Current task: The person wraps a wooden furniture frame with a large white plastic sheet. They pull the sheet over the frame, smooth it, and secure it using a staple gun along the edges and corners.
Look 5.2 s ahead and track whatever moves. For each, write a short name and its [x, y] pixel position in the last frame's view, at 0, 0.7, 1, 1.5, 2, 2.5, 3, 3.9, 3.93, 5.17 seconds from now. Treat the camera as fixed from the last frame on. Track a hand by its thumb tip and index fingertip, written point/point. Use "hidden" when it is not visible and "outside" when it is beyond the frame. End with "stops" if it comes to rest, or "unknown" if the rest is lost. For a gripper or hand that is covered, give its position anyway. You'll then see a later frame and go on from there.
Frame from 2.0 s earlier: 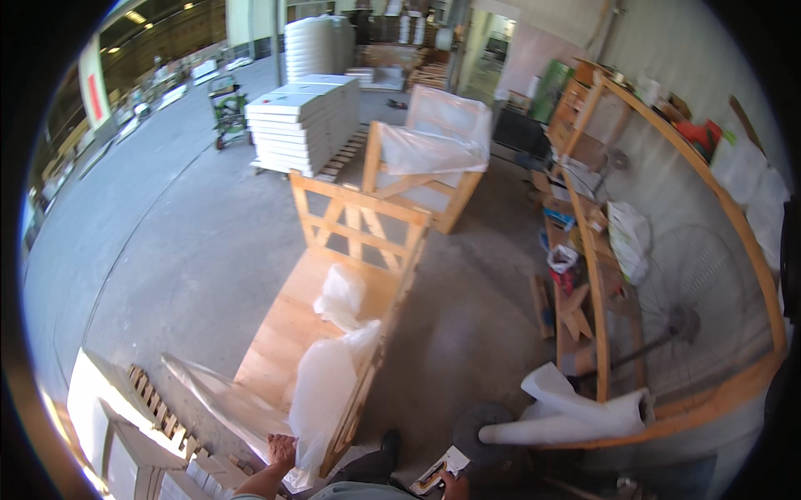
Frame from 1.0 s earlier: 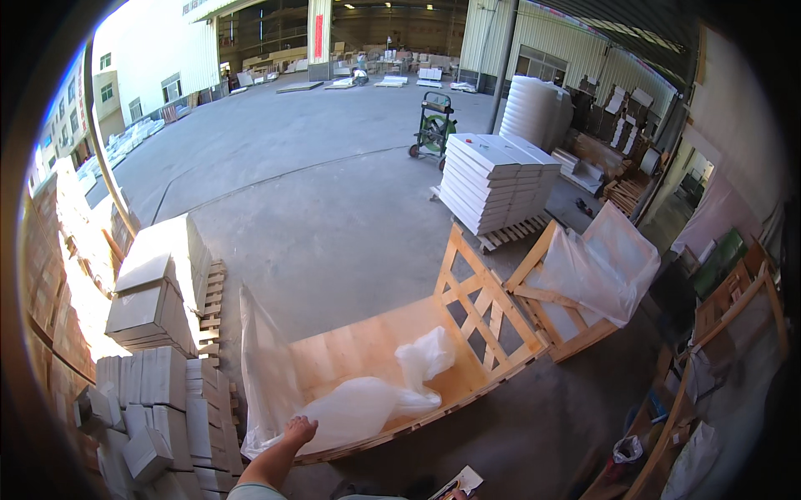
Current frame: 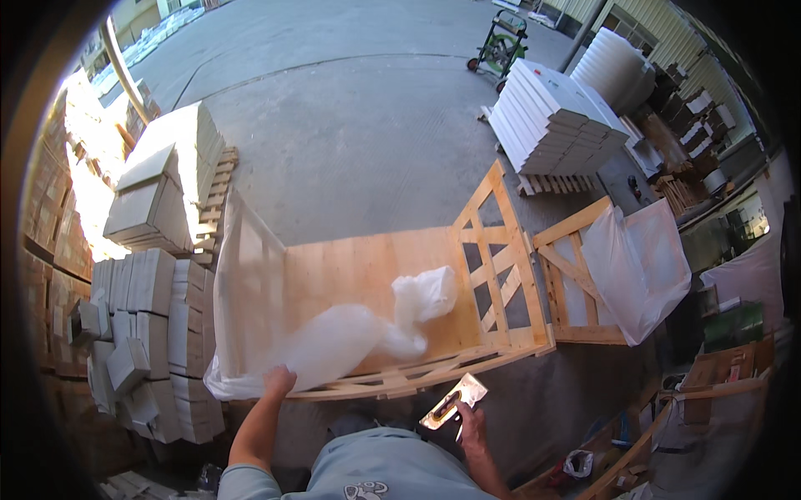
metal staple gun: [453, 403] [482, 325] [453, 324] [401, 360] [451, 265] [432, 329] [413, 324] [397, 320] [397, 321] [407, 342]
large white plastic sheet: [328, 344] [328, 344] [338, 339] [345, 352] [364, 344] [355, 346] [344, 349] [294, 305] [293, 305] [324, 322]
left hand: [292, 375]/[284, 373] [333, 380]/[325, 376] [334, 340]/[328, 336] [305, 329]/[295, 337] [353, 341]/[351, 349] [352, 363]/[352, 371] [360, 369]/[356, 373] [327, 338]/[322, 331] [326, 342]/[320, 335] [354, 332]/[353, 330]
right hand: [459, 408]/[454, 408] [483, 327]/[479, 331] [454, 332]/[461, 335] [408, 361]/[411, 362] [444, 267]/[452, 270] [436, 322]/[432, 327] [412, 321]/[411, 325] [394, 319]/[397, 324] [395, 319]/[397, 325] [409, 336]/[405, 341]

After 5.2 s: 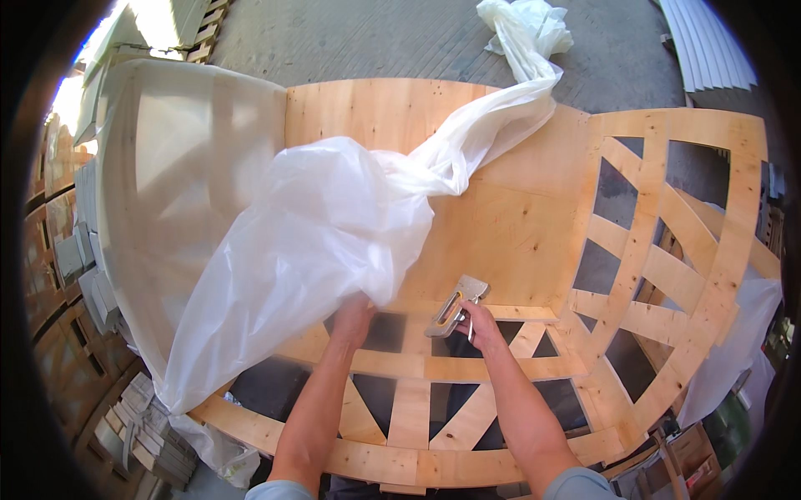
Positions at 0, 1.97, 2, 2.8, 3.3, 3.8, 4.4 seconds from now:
metal staple gun: [457, 307] [515, 408] [517, 404] [464, 328] [503, 314] [521, 342] [492, 323]
large white plastic sheet: [332, 231] [369, 352] [370, 354] [387, 395] [407, 375] [403, 384] [385, 407]
left hand: [369, 289]/[371, 277] [356, 422]/[383, 413] [353, 423]/[381, 415] [319, 465]/[344, 469] [334, 460]/[357, 466] [331, 466]/[356, 470] [316, 488]/[338, 499]
right hand: [464, 300]/[455, 301] [538, 415]/[520, 380] [539, 410]/[522, 379] [490, 335]/[464, 324] [529, 320]/[514, 304] [544, 348]/[515, 332] [512, 327]/[492, 319]

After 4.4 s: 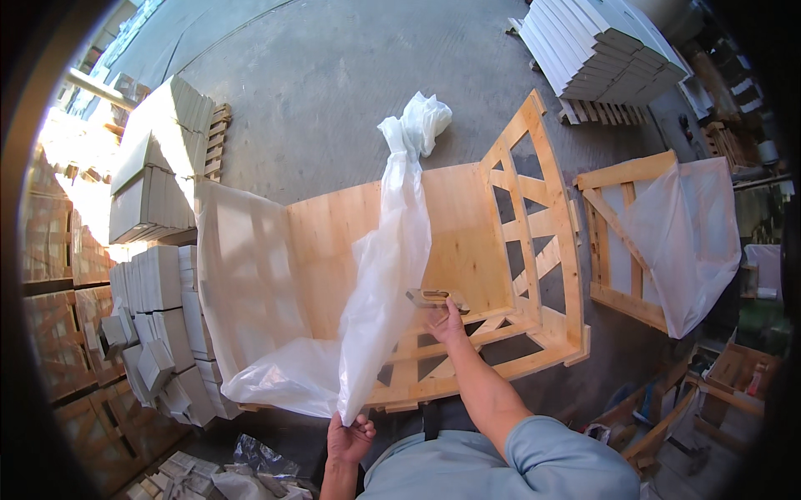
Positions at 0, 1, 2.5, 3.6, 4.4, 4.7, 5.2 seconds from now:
metal staple gun: [436, 300] [433, 293] [560, 309] [571, 326] [579, 340] [588, 346] [431, 271]
large white plastic sheet: [369, 325] [363, 320] [435, 327] [410, 368] [437, 354] [434, 344] [419, 345]
left hand: [339, 408]/[353, 409] [331, 412]/[347, 408] [270, 389]/[284, 380] [299, 464]/[276, 456] [478, 426]/[476, 422] [508, 388]/[506, 363] [523, 406]/[523, 377]
right hand: [447, 296]/[437, 300] [444, 291]/[436, 295] [561, 309]/[560, 308] [570, 328]/[576, 321] [578, 344]/[586, 338] [587, 351]/[597, 344] [441, 281]/[446, 275]

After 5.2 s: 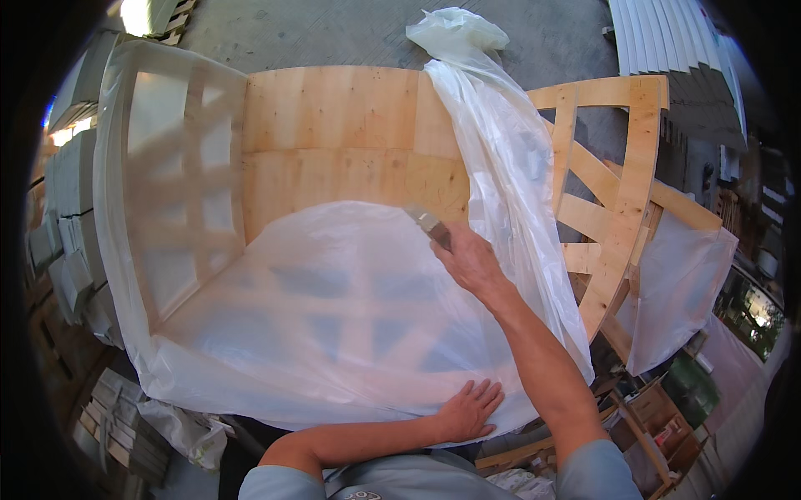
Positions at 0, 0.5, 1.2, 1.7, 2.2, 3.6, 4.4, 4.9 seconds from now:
metal staple gun: [432, 227] [458, 295] [468, 247] [476, 270] [482, 271] [497, 282] [488, 284] [474, 268]
large white plastic sheet: [382, 312] [398, 317] [412, 329] [417, 327] [415, 323] [423, 335] [409, 334] [392, 336]
left hand: [491, 426]/[500, 394] [469, 325]/[458, 330] [447, 302]/[443, 289] [452, 295]/[454, 293] [477, 303]/[469, 295] [458, 288]/[449, 282] [461, 305]/[458, 294] [464, 307]/[462, 297]
right hand: [442, 249]/[450, 241] [458, 295]/[458, 298] [467, 254]/[472, 254] [476, 273]/[479, 270] [483, 274]/[490, 274] [492, 281]/[495, 287] [484, 272]/[485, 280] [464, 262]/[472, 268]

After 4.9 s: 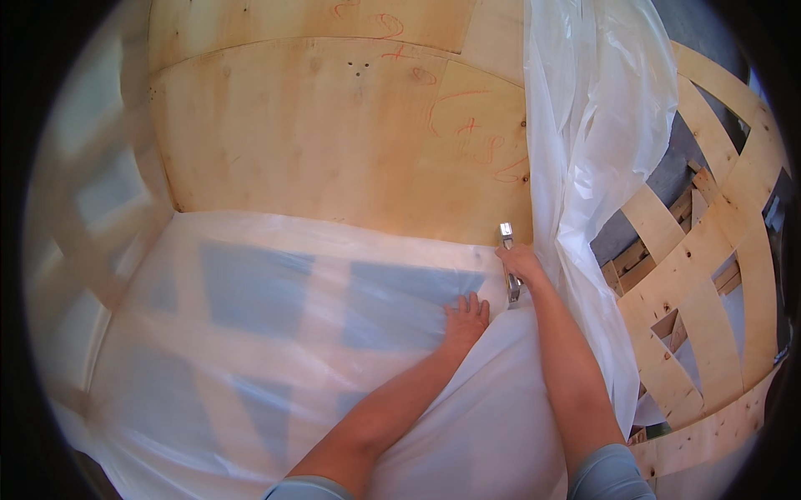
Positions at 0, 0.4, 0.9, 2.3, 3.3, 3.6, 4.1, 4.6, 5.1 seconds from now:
metal staple gun: [511, 264] [372, 250] [370, 233] [395, 314] [200, 227] [200, 225] [151, 275] [146, 315] [114, 416]
large white plastic sheet: [376, 344] [356, 347] [339, 353] [245, 412] [174, 333] [177, 329] [166, 346] [156, 387] [166, 448]
left hand: [482, 322]/[482, 302] [482, 320]/[481, 301] [483, 313]/[482, 296] [138, 418]/[129, 405] [114, 440]/[115, 420] [111, 440]/[120, 423] [117, 444]/[121, 428] [122, 445]/[124, 430] [127, 455]/[119, 447]
right hand: [498, 251]/[507, 259] [356, 233]/[369, 245] [356, 224]/[371, 241] [389, 331]/[411, 315] [188, 222]/[203, 224] [185, 223]/[203, 222] [142, 273]/[166, 277] [136, 320]/[158, 322] [109, 422]/[128, 417]

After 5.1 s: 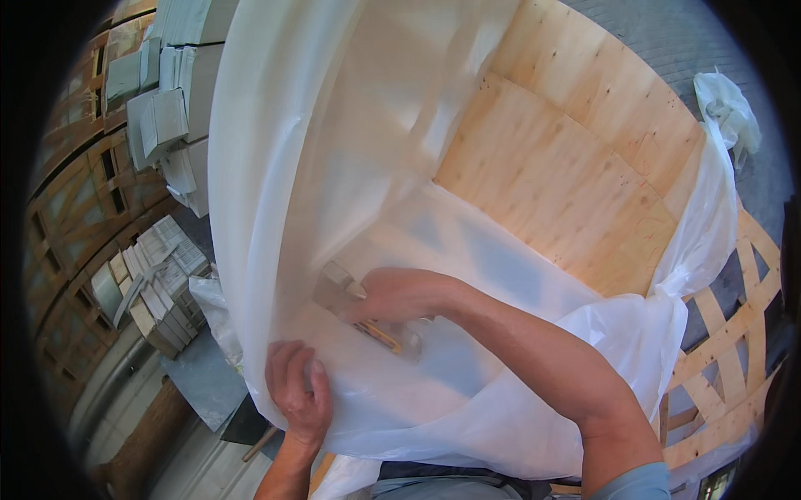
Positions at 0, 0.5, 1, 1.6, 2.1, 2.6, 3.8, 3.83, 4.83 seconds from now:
metal staple gun: [367, 312] [375, 335] [637, 361] [611, 486] outside [606, 359] [566, 445] [567, 444] [663, 454]
large white plastic sheet: [463, 362] [466, 363] [550, 389] [572, 417] [560, 404] [537, 377] [519, 370] [520, 368] [598, 409]
left hand: [316, 366]/[311, 352] [313, 367]/[307, 355] [482, 402]/[478, 377] [535, 493]/[545, 482] [511, 493]/[510, 489] [509, 486]/[511, 481] [516, 473]/[515, 469] [517, 470]/[517, 466] [611, 489]/[618, 464]
right hand: [356, 316]/[391, 322] [355, 322]/[381, 333] [630, 367]/[638, 372] outside/[610, 490] outside/[585, 498] [601, 356]/[605, 363] [561, 451]/[568, 441] [556, 455]/[565, 445] [659, 459]/[657, 454]

